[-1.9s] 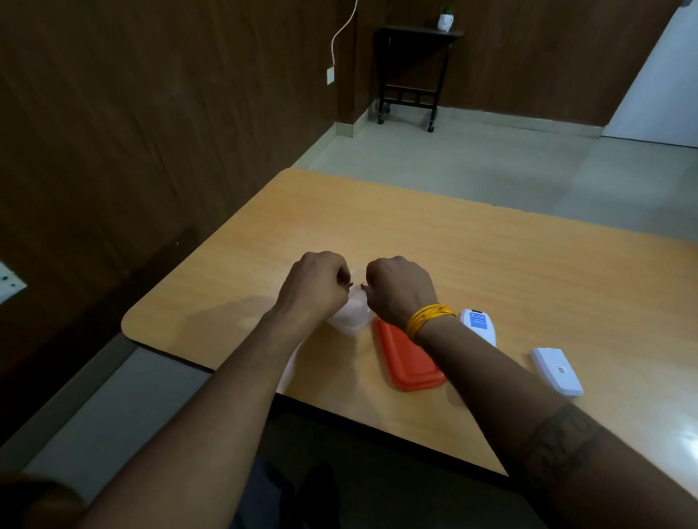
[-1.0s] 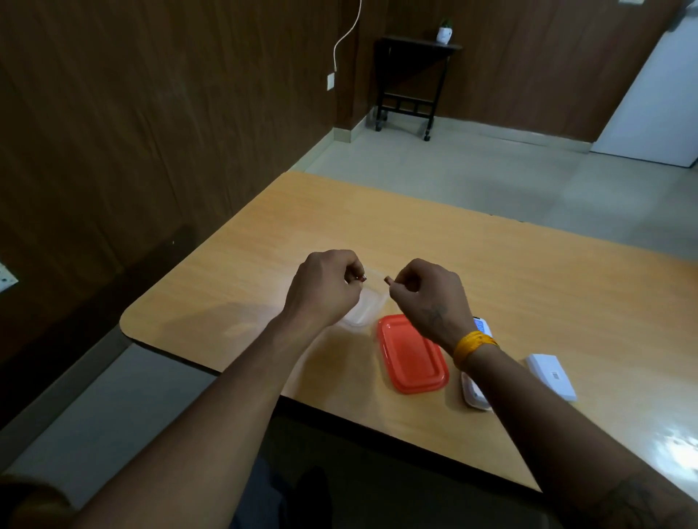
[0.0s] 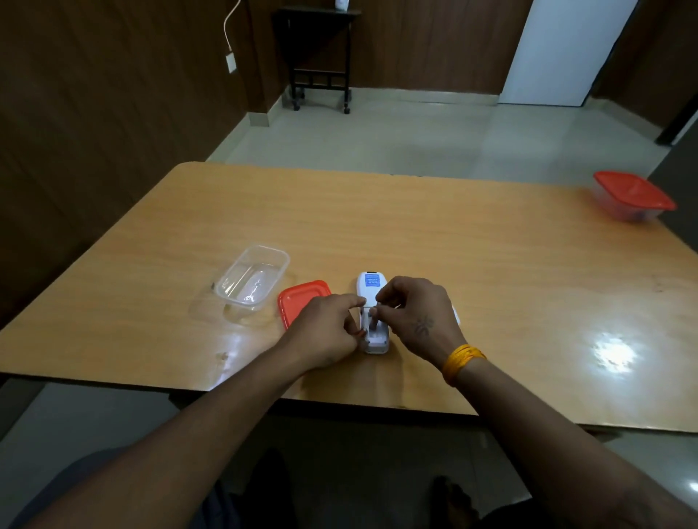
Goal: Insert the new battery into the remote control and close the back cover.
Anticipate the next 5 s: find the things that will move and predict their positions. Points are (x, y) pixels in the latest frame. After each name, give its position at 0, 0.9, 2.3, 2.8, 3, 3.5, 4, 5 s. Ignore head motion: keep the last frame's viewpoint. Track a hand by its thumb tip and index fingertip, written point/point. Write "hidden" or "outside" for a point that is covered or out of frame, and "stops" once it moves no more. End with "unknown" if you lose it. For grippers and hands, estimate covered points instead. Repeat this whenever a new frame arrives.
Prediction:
white remote control: (373, 312) (373, 312) (372, 311) (373, 311) (374, 311) (382, 305) (376, 273) (372, 269)
white battery cover: (456, 316) (456, 316) (456, 316) (456, 316) (450, 312) (437, 300) (434, 286) (381, 295)
left hand: (357, 332)/(366, 295) (357, 328)/(366, 296) (385, 345)/(361, 318) (386, 344)/(362, 319) (386, 342)/(362, 318) (387, 313)/(368, 286) (396, 292)/(374, 278) (352, 234)/(390, 259)
right hand: (375, 309)/(382, 303) (378, 319)/(367, 309) (380, 315)/(376, 317) (380, 320)/(381, 321) (385, 322)/(386, 325) (420, 304)/(447, 287) (423, 294)/(448, 303) (368, 299)/(387, 295)

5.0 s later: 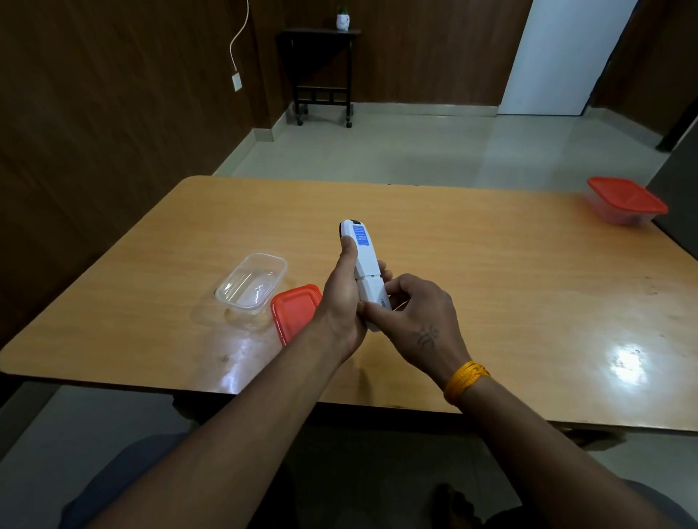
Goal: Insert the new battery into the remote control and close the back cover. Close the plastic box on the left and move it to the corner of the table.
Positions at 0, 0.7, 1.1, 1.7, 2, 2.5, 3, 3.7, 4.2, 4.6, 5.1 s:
white remote control: (364, 273) (373, 287) (396, 284) (397, 297) stops
white battery cover: (374, 298) (383, 310) (406, 307) (405, 315) (402, 321) stops
red plastic lid: (299, 314) (299, 314) (299, 314) (299, 314) (299, 314) (299, 314) (286, 332) (242, 275) (237, 269) (242, 279) (243, 279)
clear plastic box: (252, 284) (252, 284) (252, 284) (252, 284) (252, 284) (252, 284) (252, 284) (252, 284) (252, 284) (251, 300) (255, 293)
left hand: (345, 239)/(381, 263) (359, 255)/(393, 280) (386, 298)/(400, 303) (394, 299)/(393, 302) (390, 308)/(391, 311) (335, 293)/(320, 314) (285, 342)/(263, 341) (239, 274)/(233, 277) (230, 267)/(226, 269) (234, 276)/(226, 282) (228, 283)/(231, 287)
right hand: (361, 301)/(380, 297) (368, 313)/(386, 309) (389, 305)/(414, 305) (394, 307)/(411, 321) (392, 315)/(410, 332) (361, 304)/(374, 299) (321, 318)/(325, 332) (295, 283)/(279, 269) (265, 269)/(283, 263) (263, 279)/(284, 275) (276, 235)/(283, 268)

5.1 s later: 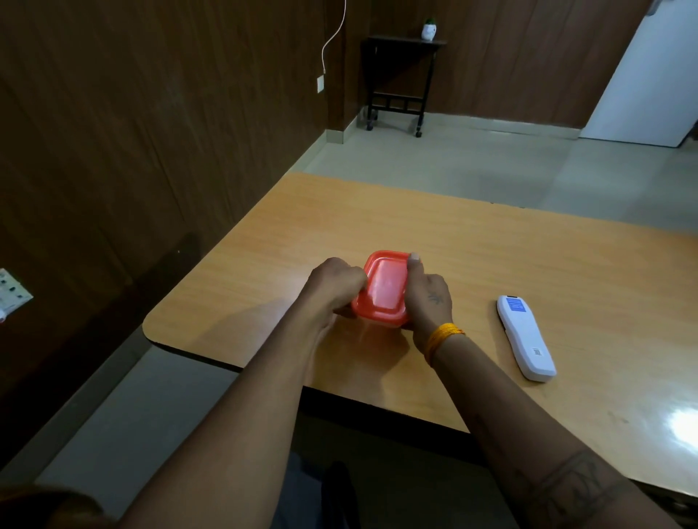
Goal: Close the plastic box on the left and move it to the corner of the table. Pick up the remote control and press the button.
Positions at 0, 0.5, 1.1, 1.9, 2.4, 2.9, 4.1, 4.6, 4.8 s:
white remote control: (526, 338) (526, 338) (526, 338) (526, 338) (526, 338) (526, 338) (523, 331) (524, 322) (517, 314)
white battery cover: (537, 359) (537, 359) (537, 359) (537, 359) hidden hidden hidden (537, 349) (528, 341)
red plastic lid: (385, 287) (383, 286) (380, 275) (205, 299) (187, 296) stops
clear plastic box: (383, 301) (380, 295) (380, 285) (208, 310) (190, 310) stops
left hand: (360, 288)/(359, 292) (366, 233)/(377, 276) (360, 223)/(366, 254) (181, 285)/(184, 302) (157, 291)/(158, 295) (130, 259)/(133, 258) (519, 320)/(521, 332) (526, 318)/(531, 328) (530, 321)/(512, 310)
right hand: (415, 246)/(404, 278) (411, 243)/(385, 281) (411, 245)/(398, 271) (226, 285)/(230, 305) (205, 292)/(198, 313) (217, 266)/(215, 299) (528, 343)/(548, 334) (549, 319)/(548, 332) (543, 315)/(539, 319)

